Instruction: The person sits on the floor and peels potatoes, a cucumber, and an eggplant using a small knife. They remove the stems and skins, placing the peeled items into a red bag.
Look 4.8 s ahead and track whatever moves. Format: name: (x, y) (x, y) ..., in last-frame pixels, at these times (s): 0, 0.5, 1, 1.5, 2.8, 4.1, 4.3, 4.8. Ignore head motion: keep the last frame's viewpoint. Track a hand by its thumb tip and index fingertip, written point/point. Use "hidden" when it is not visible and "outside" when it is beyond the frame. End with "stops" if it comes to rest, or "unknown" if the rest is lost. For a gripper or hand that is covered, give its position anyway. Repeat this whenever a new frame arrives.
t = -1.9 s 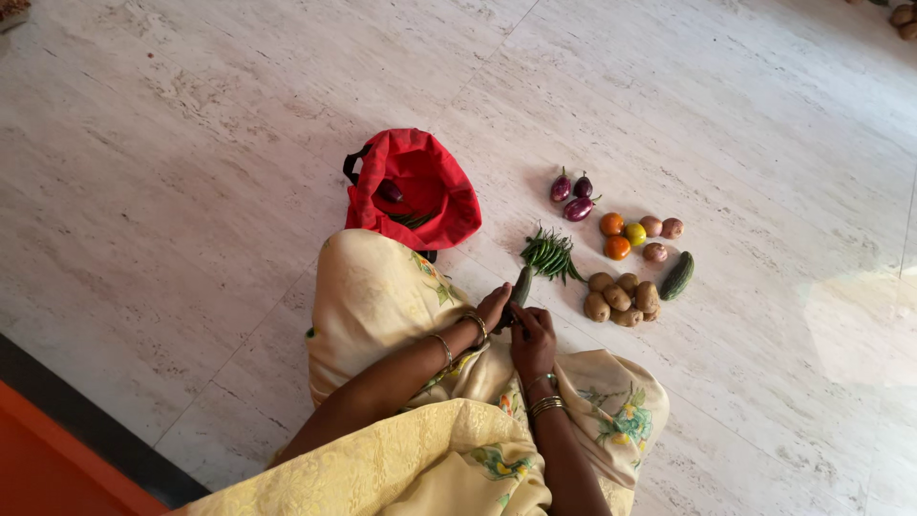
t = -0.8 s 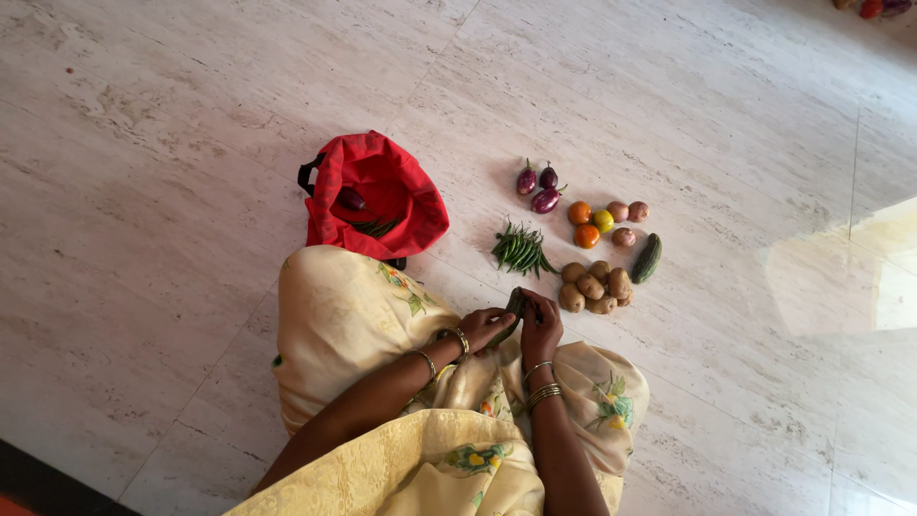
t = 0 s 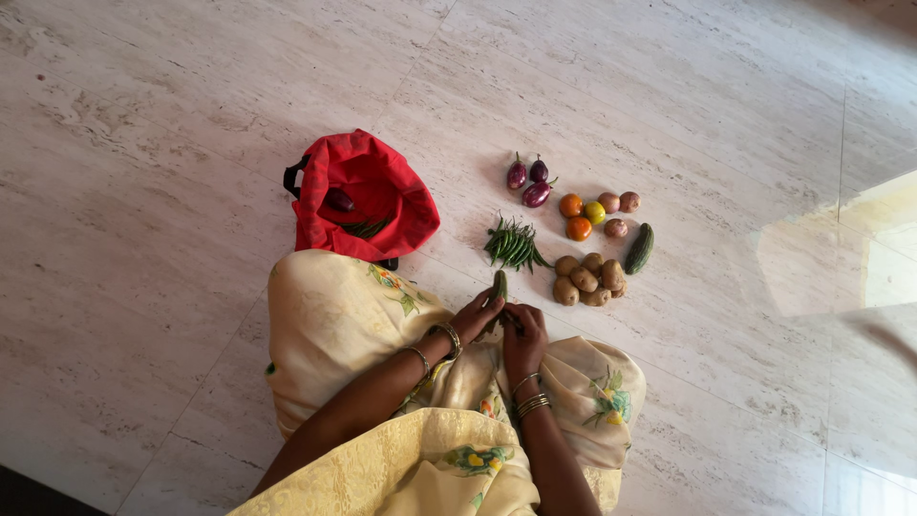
long curved green cucumber: (497, 297) (504, 319) (473, 292) (488, 297) (479, 302) (465, 282) (480, 297) (501, 321)
left hand: (500, 298)/(502, 290) (505, 313)/(514, 317) (465, 276)/(477, 293) (481, 288)/(487, 301) (471, 285)/(485, 301) (458, 268)/(462, 271) (474, 281)/(482, 288) (500, 310)/(505, 319)
right hand: (509, 320)/(508, 306) (529, 307)/(530, 295) (475, 334)/(469, 319) (496, 324)/(489, 313) (499, 317)/(494, 303) (469, 342)/(462, 322) (480, 329)/(478, 312) (536, 312)/(546, 296)

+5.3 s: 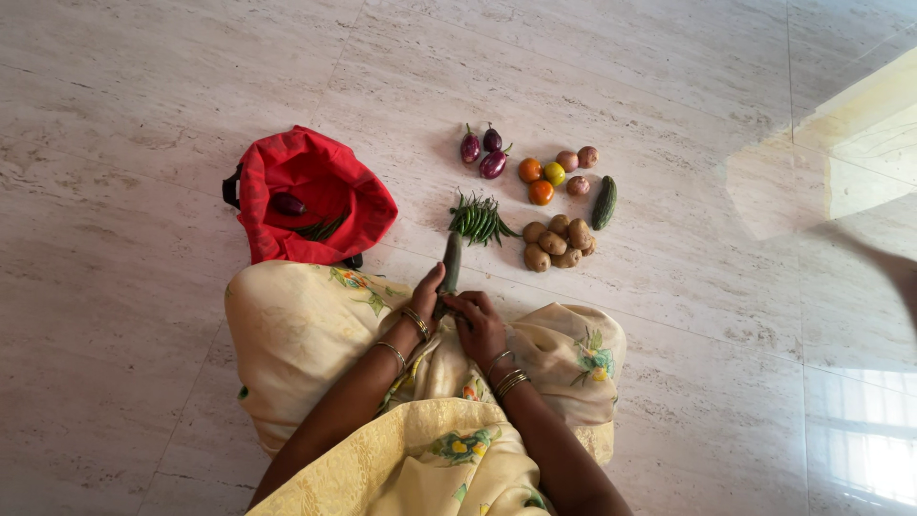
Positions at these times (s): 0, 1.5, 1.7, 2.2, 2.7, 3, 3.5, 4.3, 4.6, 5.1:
long curved green cucumber: (450, 272) (452, 268) (459, 273) (476, 309) (463, 292) (436, 273) (470, 303) (432, 275) (439, 275) (468, 302)
left hand: (438, 263)/(449, 274) (439, 264)/(451, 253) (446, 271)/(460, 271) (471, 293)/(477, 318) (453, 276)/(466, 294) (425, 256)/(441, 271) (469, 289)/(477, 295) (416, 258)/(434, 271) (426, 260)/(447, 275) (458, 282)/(472, 302)
right hand: (457, 315)/(449, 298) (455, 317)/(442, 301) (465, 309)/(455, 294) (501, 288)/(500, 270) (483, 300)/(473, 281) (447, 328)/(432, 312) (504, 293)/(506, 275) (449, 329)/(433, 314) (457, 316)/(448, 305) (508, 292)/(510, 279)

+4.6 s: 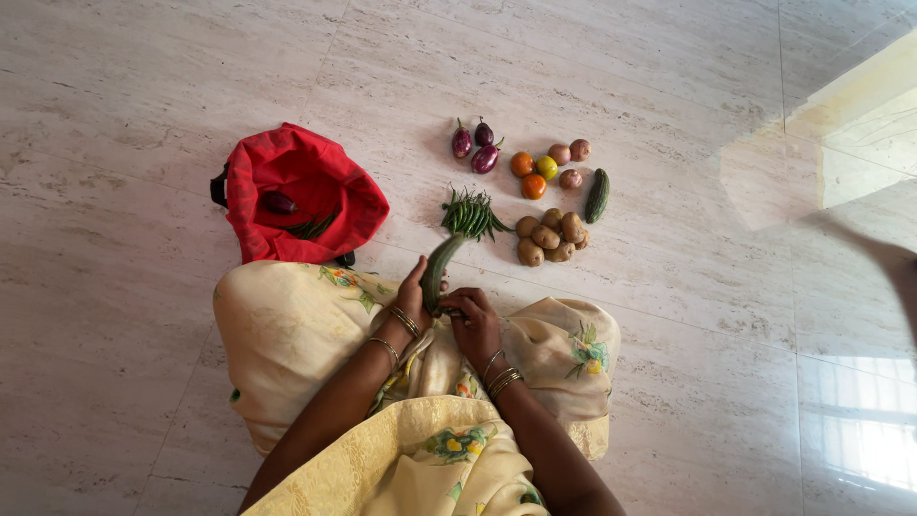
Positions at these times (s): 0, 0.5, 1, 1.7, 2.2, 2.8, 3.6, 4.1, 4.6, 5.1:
long curved green cucumber: (434, 271) (464, 298) (431, 279) (589, 235) (613, 203) (611, 214) stops
small purple eggplant: (278, 202) (278, 202) (278, 202) (278, 202) (278, 202) (278, 202) hidden hidden (403, 264) (477, 311)
small dark patterned cloth: hidden (513, 289) (536, 289) (565, 288) (581, 296) (602, 305) (579, 360) (573, 343) (566, 328) (511, 334)
left hand: (421, 256)/(442, 271) (454, 278)/(468, 297) (413, 267)/(436, 269) (437, 311)/(429, 274) (411, 308)/(412, 282) (427, 293)/(414, 271) (286, 220)/(247, 191) (302, 220)/(275, 203) (400, 288)/(409, 246) (472, 315)/(479, 298)
right hand: (453, 312)/(444, 301) (504, 287)/(506, 274) (449, 324)/(442, 315) (578, 266)/(587, 251) (609, 219)/(617, 218) (600, 306)/(614, 285) (579, 349)/(582, 336) (572, 333)/(577, 326) (566, 323)/(571, 310) (504, 326)/(505, 310)

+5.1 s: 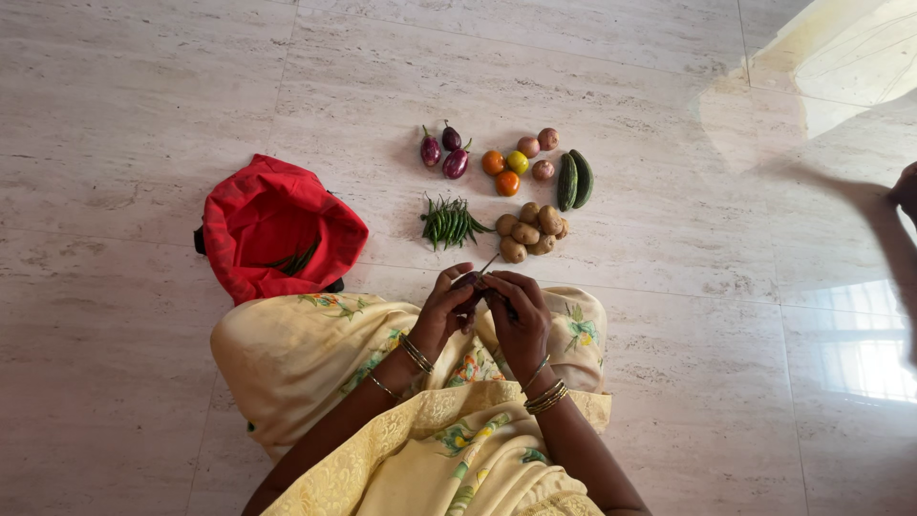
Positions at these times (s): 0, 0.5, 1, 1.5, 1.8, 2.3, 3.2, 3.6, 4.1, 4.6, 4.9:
small purple eggplant: (467, 287) (474, 295) (456, 283) (476, 293) (464, 275) (477, 301) (485, 303) (466, 286) (476, 307) (452, 285) (468, 300)
small dark patterned cloth: (499, 300) (498, 302) (462, 309) (509, 290) (481, 307) (509, 301) (515, 303) (475, 328) (501, 315) (482, 306) (499, 303)
left hand: (463, 291)/(468, 274) (462, 277)/(479, 273) (446, 268)/(460, 256) (468, 278)/(490, 271) (448, 263)/(470, 256) (470, 287)/(484, 285) (485, 300)/(493, 293) (457, 274)/(463, 265) (465, 289)/(483, 289) (474, 293)/(466, 272) (482, 298)/(485, 283)
right hand: (492, 293)/(489, 277) (495, 298)/(487, 282) (465, 331)/(449, 317) (506, 282)/(500, 270) (479, 306)/(471, 287) (498, 296)/(496, 280) (505, 295)/(502, 281) (476, 327)/(468, 314) (496, 312)/(491, 297) (492, 325)/(481, 307) (502, 306)/(502, 287)

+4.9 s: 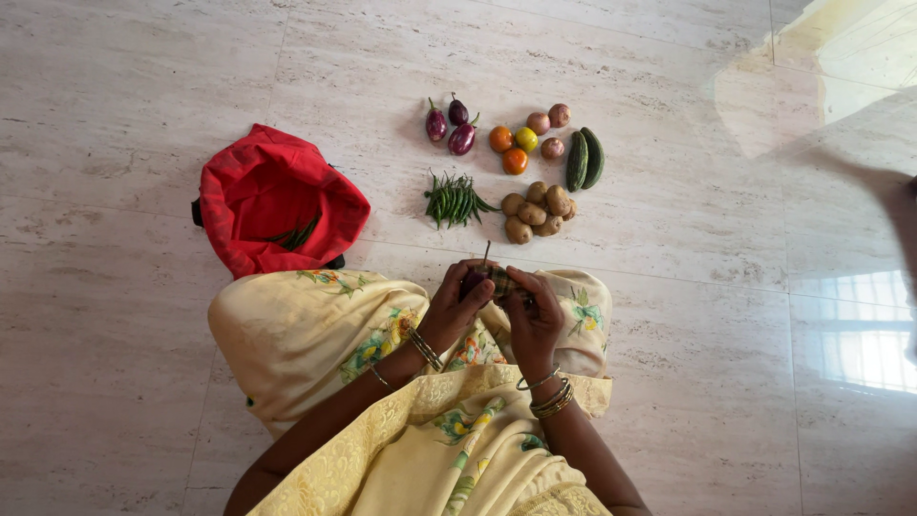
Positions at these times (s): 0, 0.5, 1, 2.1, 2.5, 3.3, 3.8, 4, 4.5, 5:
small purple eggplant: (474, 285) (464, 268) (470, 270) (473, 271) (475, 270) (475, 278) (487, 294) (478, 285) (489, 298) (470, 275)
small dark patterned cloth: (506, 288) (476, 292) (477, 293) (493, 281) (493, 284) (494, 292) (505, 280) (494, 281) (508, 282) (481, 305)
left hand: (488, 283)/(491, 267) (453, 256)/(462, 251) (459, 263)/(472, 255) (455, 257)/(477, 262) (457, 258)/(479, 263) (462, 262)/(480, 268) (480, 275)/(494, 283) (466, 265)/(486, 274) (483, 278)/(495, 284) (466, 260)/(466, 254)
right hand: (508, 291)/(510, 272) (482, 306)/(476, 289) (487, 304)/(481, 289) (500, 285)/(496, 275) (501, 292)/(493, 280) (503, 298)/(495, 284) (511, 281)/(505, 266) (501, 294)/(495, 278) (513, 282)/(508, 273) (487, 308)/(481, 299)

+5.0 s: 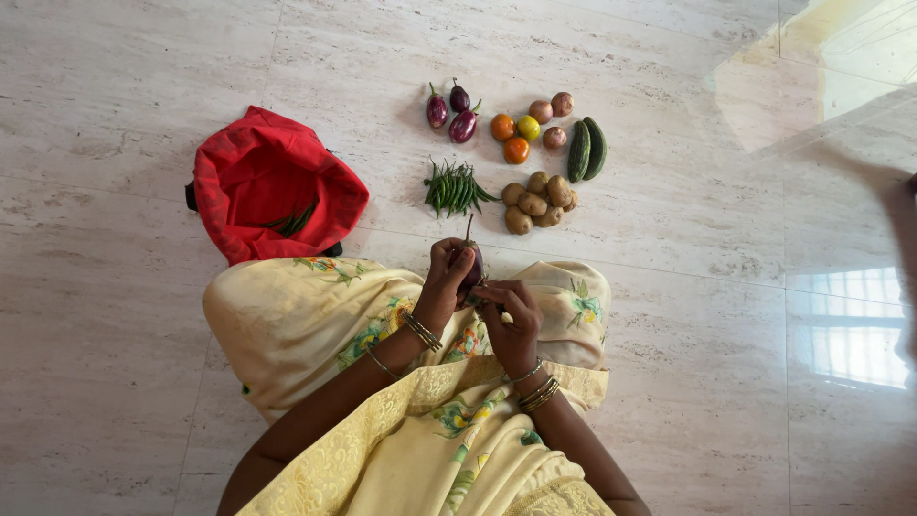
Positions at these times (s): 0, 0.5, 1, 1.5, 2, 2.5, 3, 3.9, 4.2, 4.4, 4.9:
small purple eggplant: (470, 267) (484, 290) (479, 278) (477, 273) (490, 288) (477, 277) (491, 292) (487, 289) (477, 279) (470, 278) (447, 205)
small dark patterned cloth: (481, 297) (506, 281) (491, 305) (490, 303) (511, 287) (492, 304) (513, 288) (509, 289) (500, 296) (493, 299) (572, 304)
left hand: (467, 251)/(466, 245) (479, 271)/(489, 281) (476, 265)/(477, 265) (466, 258)/(477, 264) (491, 278)/(495, 280) (478, 267)/(481, 264) (494, 284)/(498, 283) (479, 273)/(496, 270) (462, 261)/(487, 255) (454, 258)/(477, 255) (451, 217)/(442, 198)
right hand: (488, 300)/(481, 291) (511, 282)/(505, 273) (500, 304)/(494, 294) (495, 304)/(489, 296) (514, 288)/(512, 281) (498, 305)/(492, 297) (512, 288)/(511, 282) (509, 286)/(507, 279) (499, 294)/(496, 285) (492, 298)/(489, 288) (572, 298)/(568, 286)

